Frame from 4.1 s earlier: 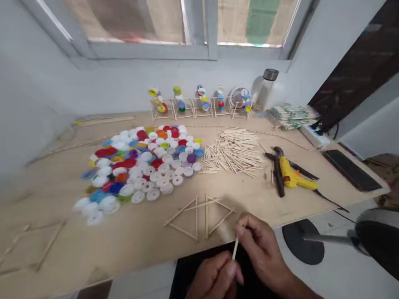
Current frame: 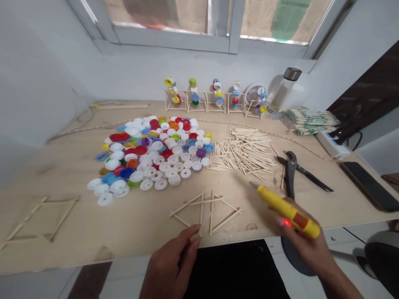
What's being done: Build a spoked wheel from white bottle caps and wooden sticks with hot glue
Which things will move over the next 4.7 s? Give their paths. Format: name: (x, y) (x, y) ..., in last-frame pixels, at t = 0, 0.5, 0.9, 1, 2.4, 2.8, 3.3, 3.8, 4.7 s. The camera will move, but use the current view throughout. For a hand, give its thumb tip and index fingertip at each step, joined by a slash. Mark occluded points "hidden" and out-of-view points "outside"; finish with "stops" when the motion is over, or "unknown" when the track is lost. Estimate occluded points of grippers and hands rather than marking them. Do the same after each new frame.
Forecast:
yellow hot glue gun: (288, 212) (245, 246) (242, 246) (242, 247) (242, 243) (252, 241) (276, 231) (274, 226) (310, 187)
thin wooden stick: (203, 226) (204, 224) (203, 226) (203, 226) (200, 229) (198, 229) (198, 222) (211, 218) (206, 222)
left hand: (195, 244)/(197, 229) (196, 244)/(198, 230) (196, 245)/(198, 230) (197, 245)/(197, 230) (196, 246)/(197, 231) (195, 243)/(195, 233) (194, 233)/(195, 225) (200, 224)/(205, 218) (192, 229)/(197, 222)
right hand: (278, 219)/(276, 209) (243, 251)/(244, 249) (240, 251)/(245, 252) (240, 250)/(244, 251) (239, 246)/(248, 251) (249, 245)/(253, 247) (268, 234)/(268, 234) (266, 234)/(267, 234) (307, 195)/(307, 189)

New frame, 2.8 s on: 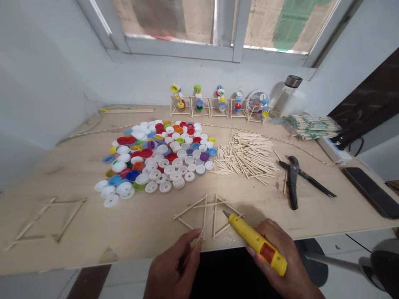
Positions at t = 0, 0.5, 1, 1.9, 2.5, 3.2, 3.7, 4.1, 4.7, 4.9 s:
yellow hot glue gun: (256, 243) (281, 234) (278, 229) (313, 192) (307, 185) (308, 191) stops
thin wooden stick: (203, 232) (203, 225) (214, 221) (210, 225) stops
left hand: (200, 246)/(199, 235) (198, 235)/(200, 227) (204, 227)/(209, 221) (196, 232)/(201, 225) (198, 229)/(204, 223) stops
right hand: (252, 248)/(257, 250) (271, 238)/(272, 238) (270, 238)/(271, 238) (309, 199)/(310, 194) (313, 196)/(314, 182) (244, 220)/(241, 216) (245, 218)/(242, 218) (235, 219)/(235, 211) (238, 218)/(235, 215) (236, 219)/(232, 215)

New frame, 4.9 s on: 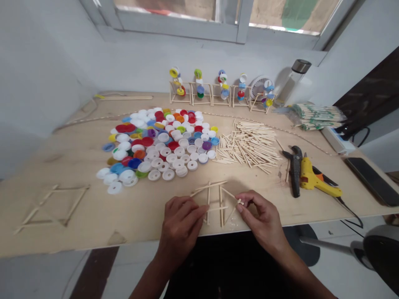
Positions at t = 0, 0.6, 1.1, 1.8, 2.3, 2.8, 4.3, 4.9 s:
thin wooden stick: (211, 210) (212, 212) (213, 214) (213, 214) (213, 214) (212, 214) (209, 220) (209, 220)
left hand: (201, 213)/(209, 211) (202, 214)/(210, 213) (202, 215)/(210, 215) (203, 216)/(210, 218) (202, 217)/(211, 216) (203, 217)/(212, 216) (199, 197)/(204, 191) (201, 190)/(203, 191)

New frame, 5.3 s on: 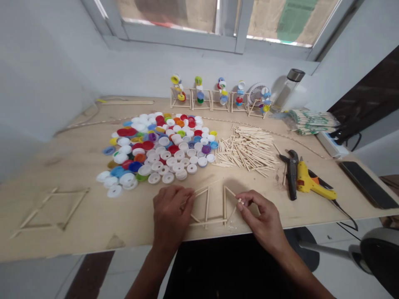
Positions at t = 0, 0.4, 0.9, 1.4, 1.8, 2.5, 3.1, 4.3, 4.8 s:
thin wooden stick: (197, 194) (192, 202) (198, 209) (198, 209) (198, 209) (197, 210) (198, 210) (196, 210) (215, 202)
left hand: (191, 195)/(193, 194) (178, 218)/(178, 216) (185, 226)/(183, 224) (187, 225)/(185, 222) (187, 225)/(186, 223) (186, 227)/(184, 223) (187, 226)/(185, 223) (185, 228)/(183, 225) (205, 222)/(207, 217)
right hand: (241, 204)/(237, 201) (239, 204)/(236, 201) (239, 204)/(235, 202) (237, 205)/(233, 201) (234, 206)/(230, 201) (236, 207)/(231, 199) (232, 209)/(228, 200) (258, 203)/(254, 193) (295, 197)/(295, 190)

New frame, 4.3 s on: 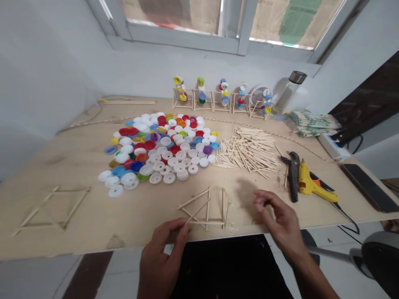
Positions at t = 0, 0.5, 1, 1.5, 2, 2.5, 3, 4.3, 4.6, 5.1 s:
thin wooden stick: (198, 211) (218, 204) (241, 208) (247, 210) (228, 207) (174, 203) (172, 207) stops
left hand: (186, 229)/(184, 226) (207, 223)/(209, 218) (219, 224)/(222, 219) (224, 227)/(227, 221) (210, 225)/(211, 221) (163, 223)/(162, 218) (191, 231)/(198, 225) (216, 222)/(224, 225) stops
right hand: (259, 205)/(256, 195) (297, 200)/(296, 192) (302, 200)/(301, 193) (241, 220)/(238, 222) (230, 218)/(229, 221) stops

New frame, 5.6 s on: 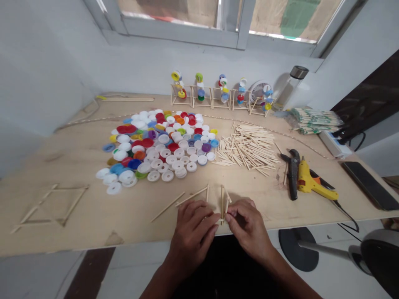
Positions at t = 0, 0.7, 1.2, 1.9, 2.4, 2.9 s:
thin wooden stick: (168, 207) (168, 207) (172, 201) (175, 207) (178, 213) (190, 228)
left hand: (213, 224)/(222, 221) (187, 223)/(195, 217) (160, 213)/(160, 212) (165, 221)/(159, 222) (182, 234)/(179, 216) (194, 235)/(195, 219)
right hand: (228, 215)/(227, 220) (247, 211)/(242, 210) (308, 195)/(305, 192) (312, 192)/(312, 177) (314, 188)/(312, 179) unknown

